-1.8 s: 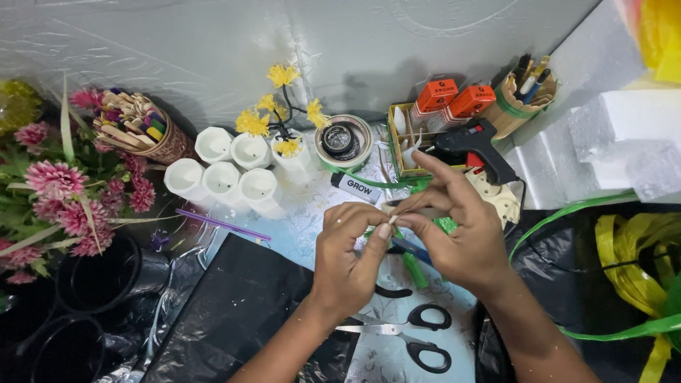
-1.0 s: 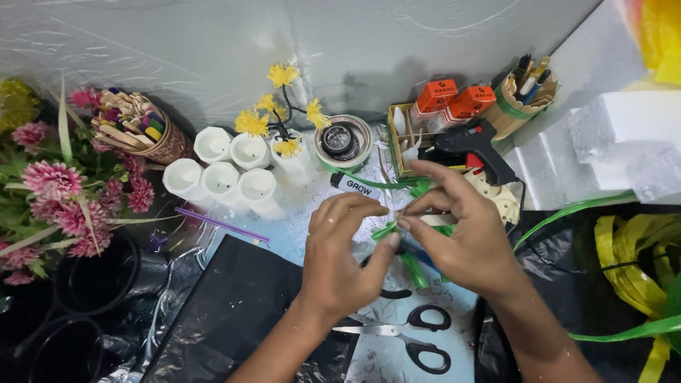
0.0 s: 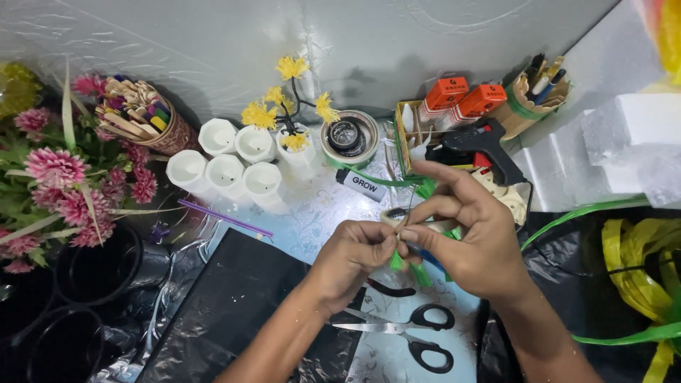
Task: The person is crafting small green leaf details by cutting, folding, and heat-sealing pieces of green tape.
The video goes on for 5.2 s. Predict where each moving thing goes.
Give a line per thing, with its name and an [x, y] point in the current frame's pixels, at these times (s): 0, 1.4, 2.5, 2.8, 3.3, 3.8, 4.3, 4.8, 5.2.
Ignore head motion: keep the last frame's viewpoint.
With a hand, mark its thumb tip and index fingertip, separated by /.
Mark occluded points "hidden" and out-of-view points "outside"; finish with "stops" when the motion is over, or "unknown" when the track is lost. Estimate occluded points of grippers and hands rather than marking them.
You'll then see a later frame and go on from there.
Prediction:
masking tape roll: [409, 221] [397, 229] [401, 207] [402, 200] [393, 221] [398, 208] [402, 214] stops
green leaf tuft on wire stem: [397, 260] hidden hidden [389, 238] [382, 262] [388, 254] [394, 246] [390, 230] [392, 235]
left hand: [399, 241]/[403, 254] [361, 218]/[376, 208] [384, 217]/[385, 219] [384, 226]/[384, 223] [391, 239]/[396, 259] [381, 226]/[387, 226] [391, 230]/[402, 233] [379, 219]/[383, 207] [374, 219]/[376, 223]
right hand: [401, 231]/[416, 163] [387, 224]/[405, 164] [399, 215]/[394, 211] [395, 217]/[391, 214] [395, 236]/[389, 234] [393, 224]/[390, 219] [408, 221]/[400, 221] [411, 212]/[409, 212] [409, 220]/[406, 222]

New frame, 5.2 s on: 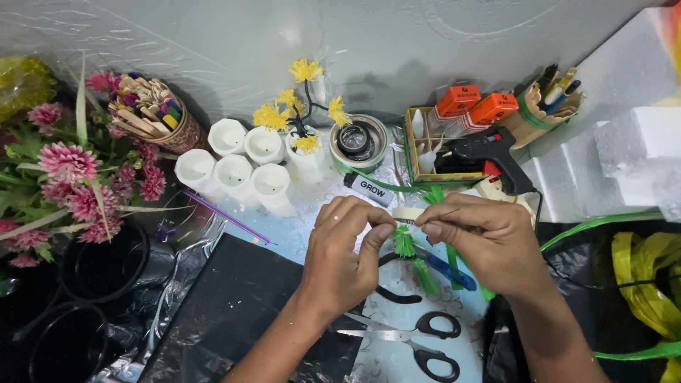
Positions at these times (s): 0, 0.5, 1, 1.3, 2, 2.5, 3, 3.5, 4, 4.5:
masking tape roll: [415, 216] [417, 211] [410, 214] [416, 206] [424, 201] [420, 216] [415, 215] [400, 212] [370, 198] [367, 202]
black-handled pliers: [389, 280] [389, 280] [389, 280] [389, 280] [389, 280] [389, 280] [389, 280] [389, 280] [364, 278] [376, 281]
green leaf tuft on wire stem: [403, 240] [401, 234] [400, 240] [399, 244] [396, 254] hidden hidden hidden [322, 216] [306, 221]
left hand: [386, 223]/[388, 228] [372, 222]/[375, 226] [395, 223]/[396, 219] [388, 221]/[397, 229] [386, 238]/[403, 247] [411, 239]/[412, 233] [388, 234]/[402, 253] [381, 219]/[391, 227] [338, 199]/[352, 218] [313, 188]/[321, 211]
right hand: [421, 226]/[418, 227] [423, 219]/[420, 217] [406, 224]/[400, 222] [406, 224]/[401, 220] [408, 231]/[403, 214] [412, 230]/[407, 228] [409, 234]/[399, 224] [414, 218]/[408, 179] [388, 310]/[380, 267] [405, 300]/[381, 269]

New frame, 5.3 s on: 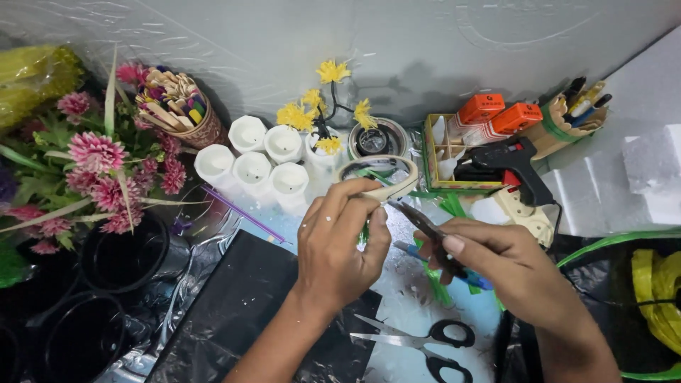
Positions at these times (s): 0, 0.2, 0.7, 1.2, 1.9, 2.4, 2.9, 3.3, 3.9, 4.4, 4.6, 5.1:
masking tape roll: [378, 179] [387, 185] [356, 157] [364, 150] [370, 152] [373, 153] [376, 155] [379, 160] [373, 159] stops
left hand: [379, 210]/[379, 211] [379, 213]/[382, 212] [381, 201]/[380, 200] [383, 199]/[380, 202] [384, 204]/[381, 207] [386, 205]/[382, 208] [386, 208]/[382, 215] [386, 211]/[385, 214] [383, 209]/[383, 214] [377, 203]/[389, 200] [379, 204]/[389, 206] [383, 208]/[388, 211]
right hand: [444, 239]/[429, 264] [442, 242]/[409, 244] [436, 236]/[414, 258] [439, 231]/[417, 255] [437, 231]/[421, 260] [437, 230]/[428, 265] [438, 229]/[418, 246] [439, 232]/[434, 255] [432, 238]/[426, 237] [443, 234]/[427, 260] [438, 232]/[422, 259] [437, 233]/[423, 247]

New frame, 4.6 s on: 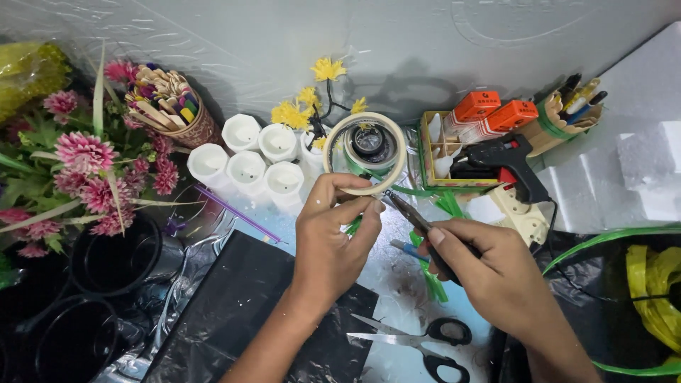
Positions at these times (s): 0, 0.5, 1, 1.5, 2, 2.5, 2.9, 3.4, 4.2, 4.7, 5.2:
masking tape roll: [365, 154] [368, 154] [371, 155] [367, 153] [407, 180] [441, 224] [444, 221] [434, 224] [447, 213] [445, 215] [442, 214]
black-handled pliers: [426, 229] [427, 227] [432, 228] [433, 237] [423, 287] stops
green leaf tuft on wire stem: [354, 224] [359, 229] [362, 232] [356, 230] [387, 235] [421, 240] [425, 240] [407, 278] [428, 243] [408, 242] [388, 241]
left hand: [376, 203]/[385, 204] [380, 207]/[384, 210] [381, 209]/[383, 211] [376, 206]/[381, 208] [394, 222]/[405, 230] [410, 231]/[422, 245] [413, 232]/[423, 246] [411, 252]/[418, 269] [420, 238]/[418, 235] [425, 240]/[430, 254] [415, 237]/[420, 241]
right hand: [434, 230]/[419, 258] [434, 232]/[420, 246] [433, 236]/[430, 232] [437, 244]/[438, 267] [439, 223]/[452, 196] [430, 241]/[428, 198] [432, 235]/[423, 223] [420, 252]/[417, 241] [431, 231]/[429, 220] [435, 237]/[429, 228] [428, 231]/[425, 223]

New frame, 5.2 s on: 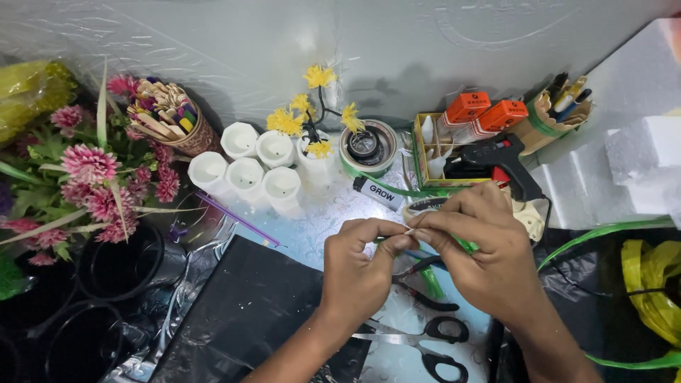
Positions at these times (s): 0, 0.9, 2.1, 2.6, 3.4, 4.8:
green leaf tuft on wire stem: [380, 240] hidden hidden hidden [406, 273] hidden
left hand: [406, 235]/[412, 240] [410, 240]/[413, 246] [400, 235]/[407, 240] [403, 231]/[411, 244] [414, 240]/[425, 255] [406, 237]/[405, 233]

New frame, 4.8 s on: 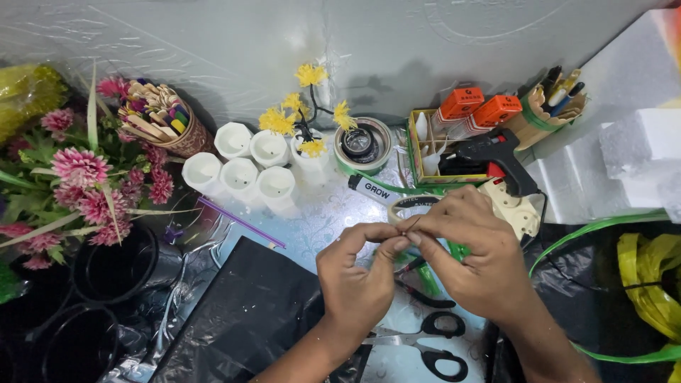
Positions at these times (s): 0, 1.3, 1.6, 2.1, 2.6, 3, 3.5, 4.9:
masking tape roll: [417, 213] [377, 222] [384, 227] stops
green leaf tuft on wire stem: hidden [365, 225] [377, 232] [394, 247] [398, 223] [396, 221] [393, 219] [392, 205]
left hand: [399, 235]/[398, 231] [347, 193]/[356, 202] [356, 195]/[364, 203] [381, 210]/[384, 220] [360, 201]/[370, 207] [369, 205]/[374, 212] [359, 201]/[366, 207] [376, 216]/[380, 214]
right hand: [411, 232]/[402, 224] [367, 251]/[371, 242] [396, 219]/[377, 204] [389, 227]/[387, 224] [432, 207]/[412, 187] [389, 218]/[384, 214] [399, 215]/[401, 198] [426, 194]/[416, 191]

